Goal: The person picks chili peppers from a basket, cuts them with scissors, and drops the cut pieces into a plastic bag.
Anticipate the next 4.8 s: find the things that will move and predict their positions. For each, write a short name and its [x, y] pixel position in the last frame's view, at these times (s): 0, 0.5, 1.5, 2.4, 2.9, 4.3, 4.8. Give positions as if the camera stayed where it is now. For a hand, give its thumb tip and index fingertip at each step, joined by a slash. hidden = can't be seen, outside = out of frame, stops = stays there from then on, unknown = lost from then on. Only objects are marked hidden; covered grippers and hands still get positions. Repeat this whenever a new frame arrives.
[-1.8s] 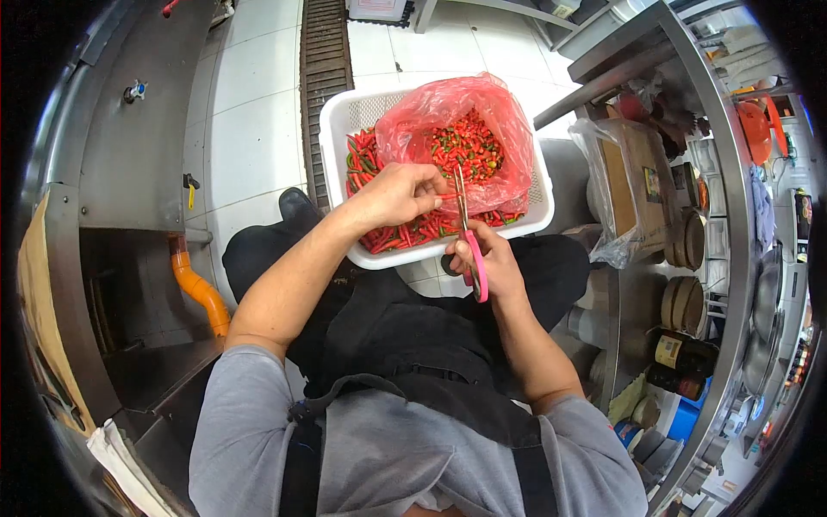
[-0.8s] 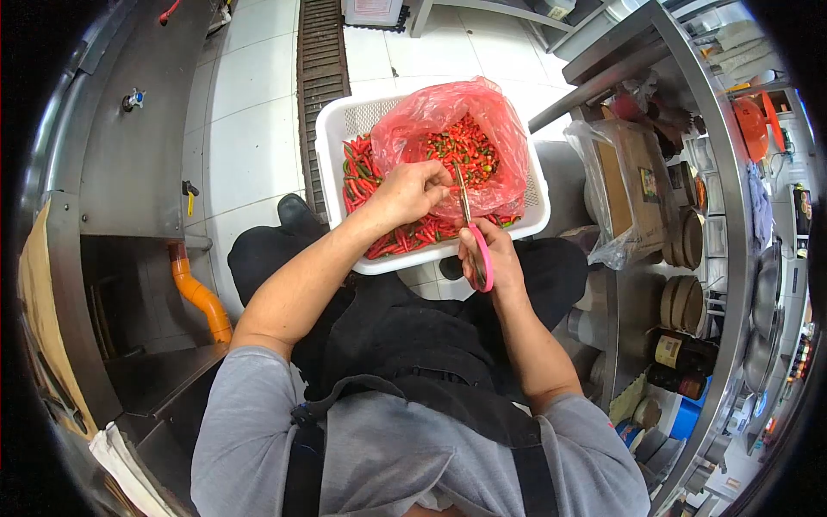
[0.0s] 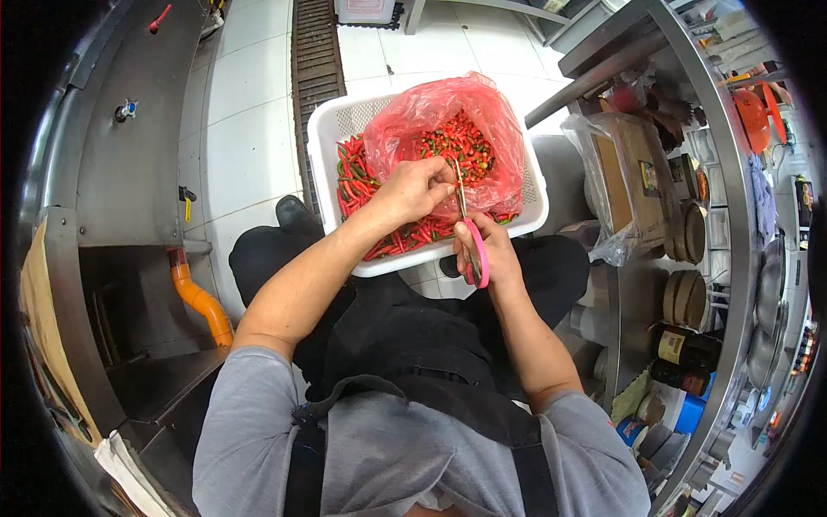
pink-handled scissors: [467, 224] [497, 238] [460, 250] [470, 229] [467, 226] [494, 246] [485, 243]
left hand: [450, 188]/[446, 182] [417, 190]/[420, 183] [431, 180]/[429, 175] [445, 187]/[442, 183] [441, 191]/[440, 185] [418, 236]/[418, 228] [413, 226]/[416, 218]
right hand: [456, 224]/[452, 224] [487, 237]/[481, 236] [448, 259]/[444, 241] [459, 233]/[454, 224] [456, 231]/[451, 226] [483, 246]/[479, 239] [473, 248]/[472, 240]

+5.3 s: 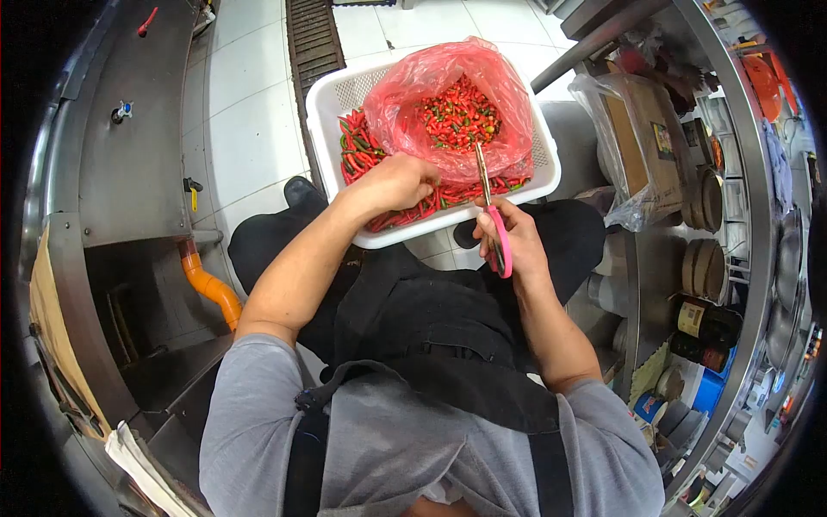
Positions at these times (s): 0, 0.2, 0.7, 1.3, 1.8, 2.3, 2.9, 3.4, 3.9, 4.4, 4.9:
pink-handled scissors: [491, 209] [486, 212] [479, 201] [470, 185] [477, 194] [475, 183] [474, 193] [476, 187] [481, 189] [476, 182] [486, 181]
red chili pepper: hidden [445, 161] [452, 159] [446, 148] [444, 145] [458, 143] [456, 148] [461, 146] [454, 143] [460, 144] hidden
left hand: [428, 189]/[434, 179] [436, 165]/[440, 158] [442, 156]/[440, 145] [436, 151]/[433, 144] [435, 146]/[428, 144] [448, 145]/[443, 138] [449, 148]/[444, 143] [454, 147]/[450, 142] [451, 145]/[446, 140] [455, 145]/[450, 139] [440, 131]/[431, 128]
right hand: [478, 215]/[478, 206] [472, 224]/[470, 203] [466, 213]/[465, 193] [454, 190]/[456, 187] [464, 195]/[464, 195] [462, 185]/[461, 184] [462, 188]/[462, 202] [465, 188]/[461, 187] [471, 188]/[468, 192] [464, 186]/[461, 184] [474, 180]/[472, 188]

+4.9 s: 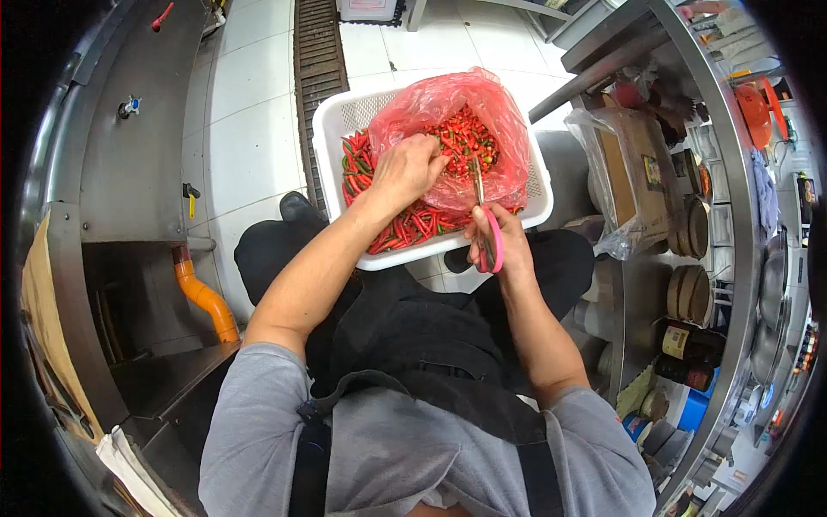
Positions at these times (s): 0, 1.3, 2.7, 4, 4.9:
pink-handled scissors: [483, 211] [513, 233] [483, 222] [488, 227] [524, 227]
red plastic bag: [451, 136] [451, 136] [451, 136] [451, 136] [468, 146]
red chili pepper: hidden hidden [456, 184] [473, 191] hidden
left hand: [442, 160]/[434, 157] [412, 219]/[418, 208] [454, 176]/[453, 175] [475, 188]/[472, 186] [423, 131]/[410, 110]
right hand: [473, 209]/[469, 216] [498, 239]/[499, 223] [472, 228]/[465, 227] [480, 230]/[470, 223] [515, 230]/[509, 220]

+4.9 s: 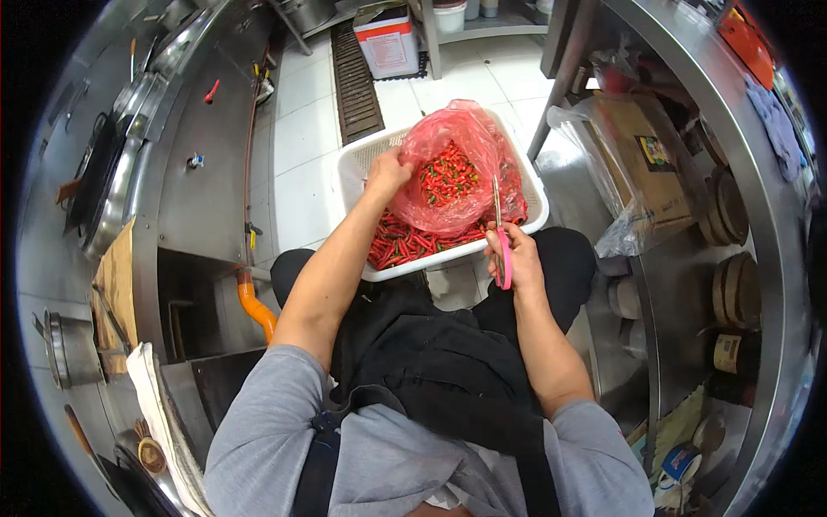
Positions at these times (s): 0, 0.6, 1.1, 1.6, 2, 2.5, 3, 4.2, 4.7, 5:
pink-handled scissors: [500, 230] [498, 237] [493, 238] [458, 258] [452, 234] [454, 235] [462, 240] [482, 235] [476, 245] [452, 266]
dark green chili pepper: hidden hidden hidden [427, 215] [434, 208] [441, 206] [440, 201] hidden hidden hidden
left hand: [411, 163]/[401, 148] [370, 178]/[359, 159] [387, 226]/[388, 218] [417, 223]/[418, 216] [425, 210]/[424, 209] [434, 208]/[429, 207] [433, 203]/[429, 204] [386, 247]/[380, 242] [384, 239]/[381, 235] [413, 224]/[408, 225]
right hand: [486, 233]/[488, 227] [484, 242]/[486, 232] [479, 244]/[483, 232] [444, 273]/[447, 252] [439, 240]/[441, 239] [443, 240]/[442, 235] [451, 244]/[450, 241] [470, 239]/[470, 234] [463, 253]/[464, 243] [441, 280]/[440, 265]

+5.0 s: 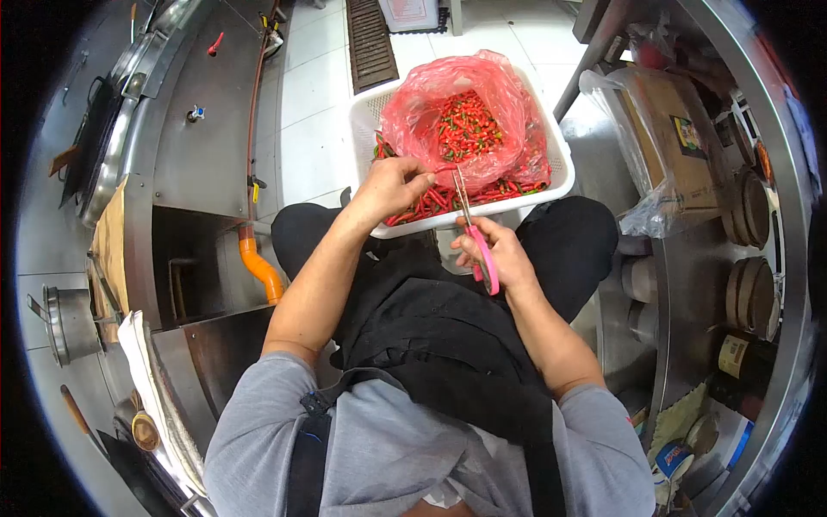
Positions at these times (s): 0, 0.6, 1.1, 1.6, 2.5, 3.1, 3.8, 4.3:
pink-handled scissors: [470, 227] [476, 200] [474, 193] [478, 202] [511, 197] [502, 200] [504, 204] [466, 226]
left hand: [431, 179]/[424, 179] [439, 167]/[433, 167] [452, 172]/[448, 172] [443, 158]/[437, 161] [417, 140]/[415, 131] [399, 209]/[400, 204] [396, 187]/[392, 185] [437, 160]/[435, 159]
right hand: [457, 241]/[457, 224] [463, 203]/[463, 203] [460, 200]/[461, 192] [465, 208]/[466, 204] [501, 199]/[498, 196] [487, 206]/[490, 197] [487, 211]/[492, 200] [452, 240]/[452, 219]

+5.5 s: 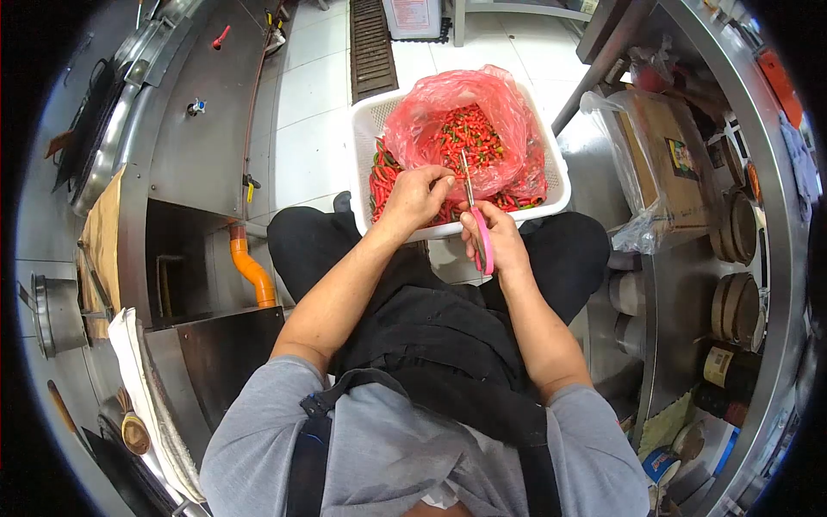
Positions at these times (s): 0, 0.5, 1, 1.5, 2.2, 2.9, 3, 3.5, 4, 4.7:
pink-handled scissors: [474, 211] [479, 220] [486, 202] [516, 214] [474, 237] [478, 211] [476, 211] [479, 213] [476, 205] [504, 210]
red chili pepper: [457, 178] [456, 170] [460, 162] hidden hidden hidden hidden hidden hidden hidden
red chili pepper: hidden hidden hidden hidden [444, 177] [457, 169] [461, 171] [459, 168] [464, 170] hidden
left hand: [452, 181]/[450, 173] [452, 170]/[447, 166] [460, 163]/[454, 161] [405, 188]/[400, 182] [435, 176]/[435, 171] [450, 170]/[448, 165] [454, 172]/[450, 167] [453, 170]/[451, 165] [461, 172]/[458, 168] [418, 148]/[412, 128]
right hand: [461, 215]/[461, 209] [467, 226]/[467, 219] [472, 205]/[474, 204] [500, 220]/[503, 204] [460, 249]/[460, 231] [465, 217]/[466, 210] [463, 217]/[462, 208] [466, 220]/[465, 214] [465, 209]/[463, 206] [492, 216]/[492, 209]

